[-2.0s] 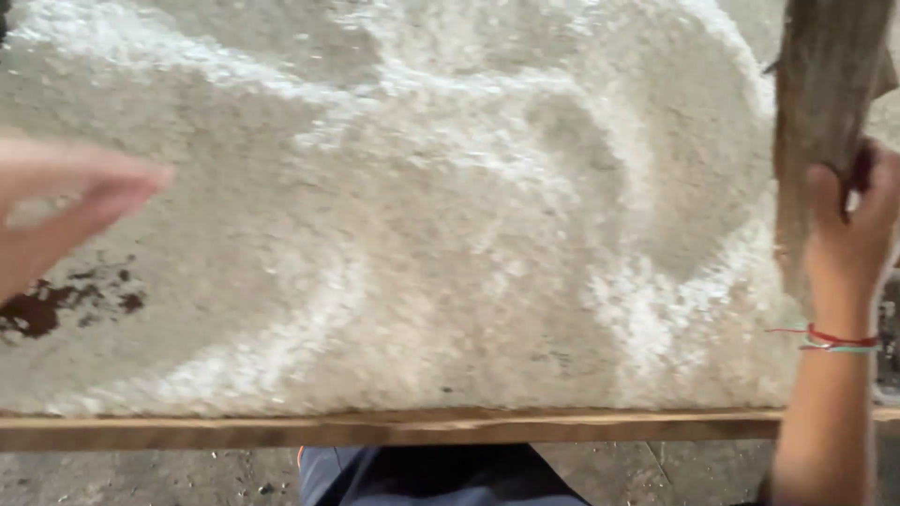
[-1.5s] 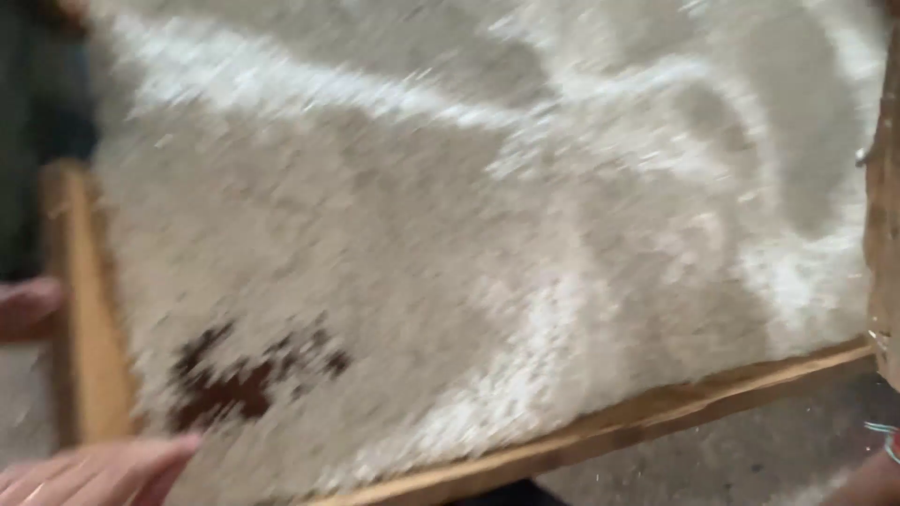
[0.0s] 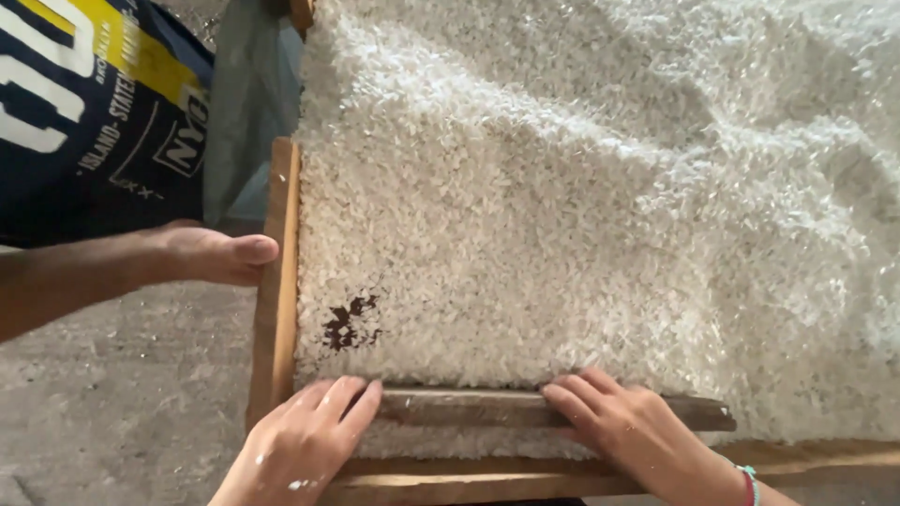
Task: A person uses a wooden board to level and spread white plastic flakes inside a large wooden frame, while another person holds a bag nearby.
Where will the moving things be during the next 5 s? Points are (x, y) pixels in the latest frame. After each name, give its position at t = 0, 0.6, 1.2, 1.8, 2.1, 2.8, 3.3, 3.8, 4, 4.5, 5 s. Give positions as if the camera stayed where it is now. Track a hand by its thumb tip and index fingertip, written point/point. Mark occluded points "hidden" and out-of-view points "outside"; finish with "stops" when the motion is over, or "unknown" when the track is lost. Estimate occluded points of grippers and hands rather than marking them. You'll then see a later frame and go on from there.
wooden board: (534, 409) (531, 329) (531, 288) (530, 262) (534, 245) (531, 213) (550, 228) (532, 422) (511, 435) (498, 330) (522, 255)
pile of white plastic flakes: (591, 204) (599, 185) (599, 159) (568, 129) (562, 129) (514, 151) (479, 311) (479, 311) (479, 311) (493, 238) (549, 185)
left hand: (333, 420)/(374, 386) (359, 293)/(389, 286) (365, 272)/(395, 250) (379, 254)/(426, 211) (380, 231)/(431, 187) (346, 160)/(425, 133) (352, 175)/(382, 164) (335, 437)/(357, 443) (334, 452)/(356, 428) (348, 336)/(359, 319) (379, 215)/(389, 191)
right hand: (554, 430)/(547, 396) (568, 348)/(563, 319) (567, 315)/(574, 283) (565, 283)/(570, 247) (562, 268)/(564, 231) (553, 235)/(557, 205) (586, 254)/(596, 212) (599, 421)/(573, 390) (559, 443)/(542, 399) (549, 341)/(537, 306) (553, 279)/(546, 245)

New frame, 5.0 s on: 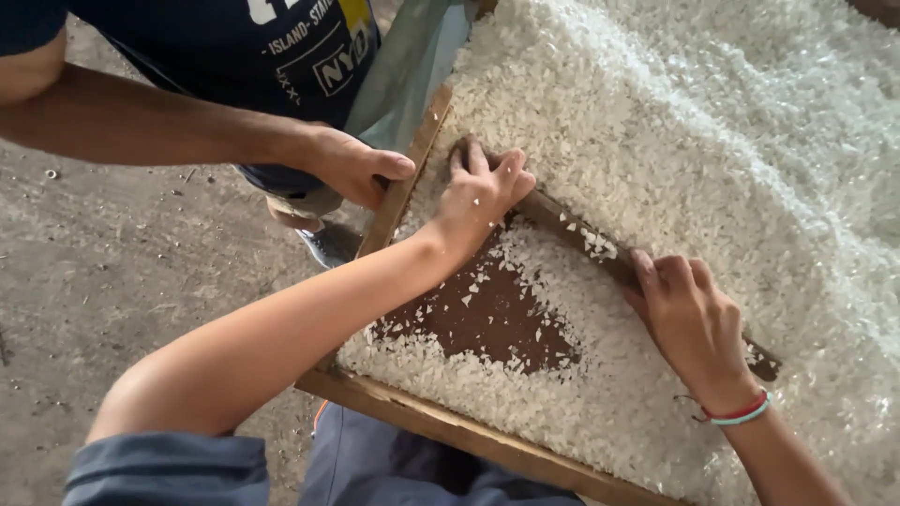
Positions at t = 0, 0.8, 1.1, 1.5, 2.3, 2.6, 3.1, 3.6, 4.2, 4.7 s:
wooden board: (613, 257) (612, 193) (641, 209) (787, 222) (738, 109) (706, 112) (664, 122) (802, 94) (678, 111) (639, 98)
pile of white plastic flakes: (675, 197) (691, 207) (688, 236) (688, 236) (688, 236) (682, 206) (686, 204) (672, 196) (671, 210) (681, 217)
left hand: (491, 181)/(512, 162) (495, 88)/(532, 81) (487, 99)/(514, 88) (538, 127)/(567, 65) (547, 269)/(558, 191) (542, 266)/(552, 190) (529, 282)/(541, 215) (530, 297)/(549, 225) (582, 228)/(623, 181) (552, 166)/(571, 137)
right hand: (632, 289)/(641, 254) (618, 222)/(635, 190) (641, 236)/(663, 205) (782, 261)/(826, 236) (725, 130)/(766, 113) (695, 133)/(728, 116) (667, 154)/(682, 115) (772, 111)/(818, 99) (666, 120)/(705, 117) (621, 108)/(665, 104)

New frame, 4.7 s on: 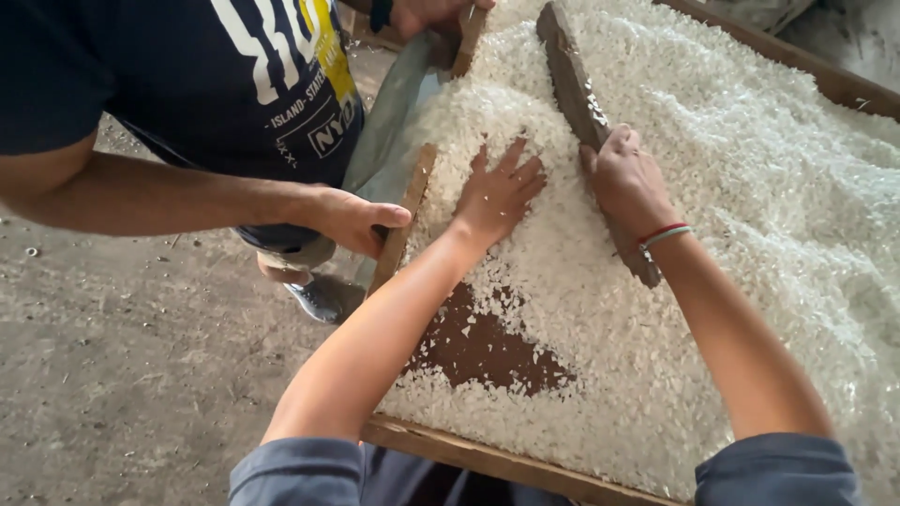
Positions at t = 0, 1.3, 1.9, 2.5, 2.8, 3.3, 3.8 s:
wooden board: (596, 141) (809, 222) (887, 261) (898, 263) (863, 262) (858, 244) (868, 250)
pile of white plastic flakes: (647, 239) (676, 269) (676, 269) (676, 269) (676, 269) (664, 257) (658, 259)
left hand: (528, 203)/(542, 177) (596, 212)/(588, 225) (620, 247)/(615, 245) (561, 340)/(575, 350) (648, 302)/(695, 304) (601, 216)/(625, 198) (520, 172)/(556, 150)
right hand: (582, 150)/(619, 144) (829, 245)/(837, 246) outside outside (884, 290)/(882, 289) (870, 293)/(876, 289) (877, 288)/(872, 290)

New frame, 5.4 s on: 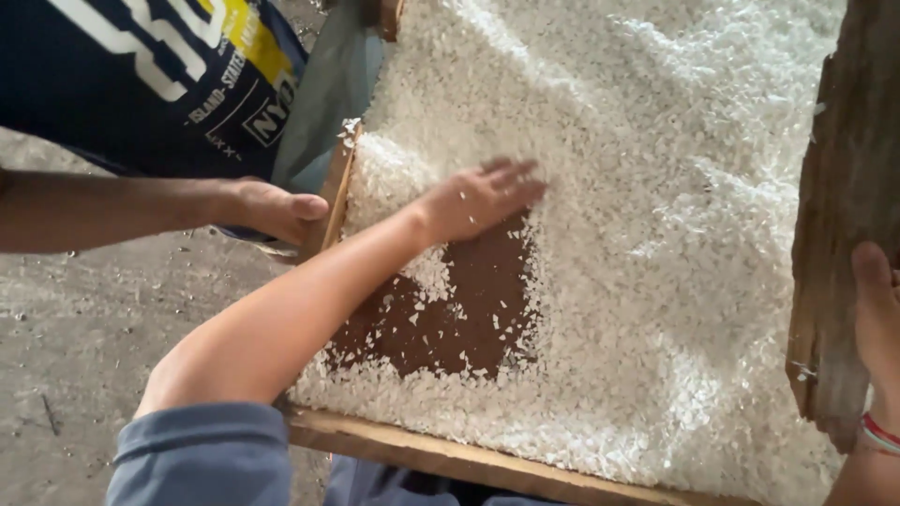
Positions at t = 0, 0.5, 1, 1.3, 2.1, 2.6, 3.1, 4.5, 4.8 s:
wooden board: (851, 211) (856, 220) (861, 230) outside (800, 198) (661, 176) (595, 164) (822, 169) (840, 212)
pile of white plastic flakes: (619, 218) (613, 222) (625, 225) (642, 227) (655, 228) (628, 236) (621, 239) (615, 229) (615, 230)
left hand: (486, 179)/(550, 191) (460, 134)/(488, 99) (433, 125)/(421, 101) (464, 108)/(446, 81) (581, 273)/(591, 261) (594, 371)/(629, 341) (558, 399)/(601, 373) (574, 372)/(613, 372) (494, 229)/(508, 264)

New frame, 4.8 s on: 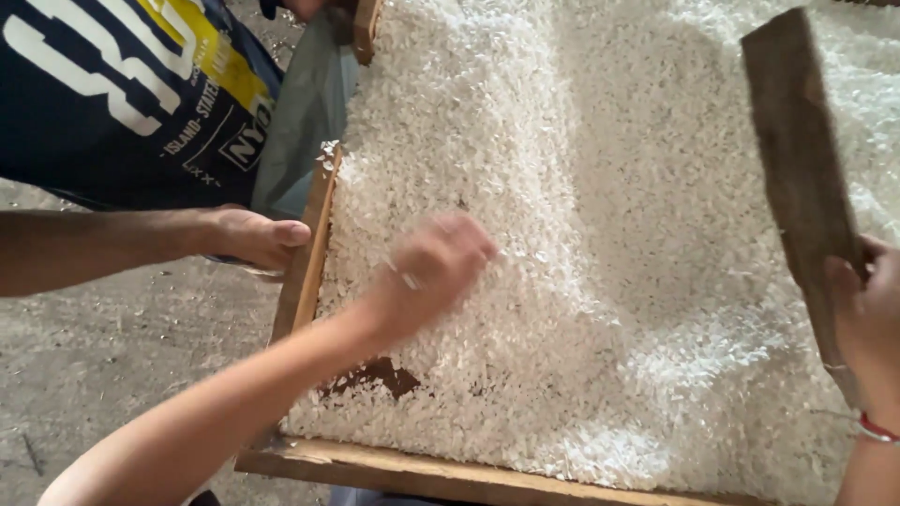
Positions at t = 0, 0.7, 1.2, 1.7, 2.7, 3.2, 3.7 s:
wooden board: (811, 204) (827, 198) (829, 200) (804, 206) (802, 208) (776, 210) (814, 196)
left hand: (475, 241)/(491, 276) (462, 215)/(461, 198) (457, 205)/(456, 194) (457, 256)/(466, 240) (441, 244)/(455, 238) (375, 236)/(383, 236) (501, 378)/(546, 374)
right hand: (838, 262)/(844, 244) (856, 265)/(864, 248) (856, 265)/(869, 247) (833, 269)/(857, 249) (830, 276)/(848, 256) (808, 271)/(834, 252) (840, 275)/(862, 253)

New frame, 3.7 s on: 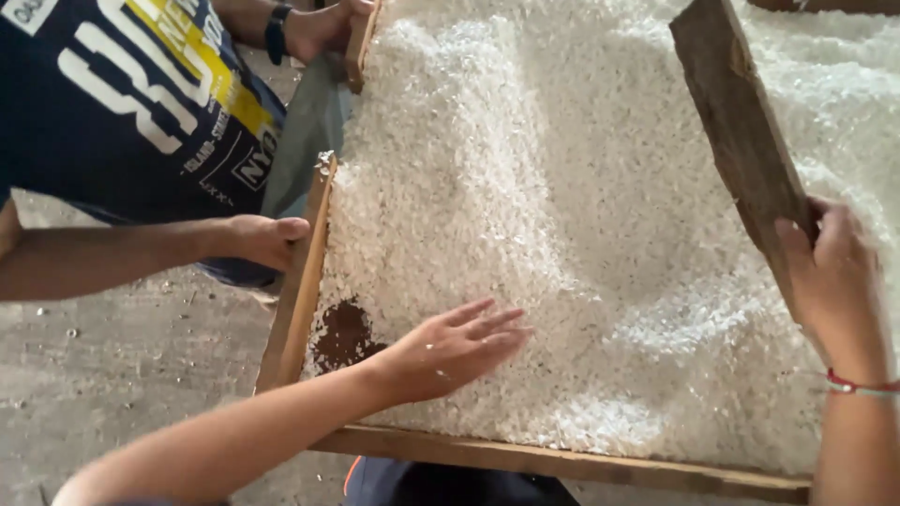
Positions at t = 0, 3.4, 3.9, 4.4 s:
wooden board: (752, 162) hidden hidden (783, 175)
pile of white plastic flakes: (584, 232) (572, 216) (588, 201) (591, 217)
left hand: (485, 346)/(525, 336) (473, 166)/(488, 144) (429, 151)/(421, 114) (468, 135)/(449, 122)

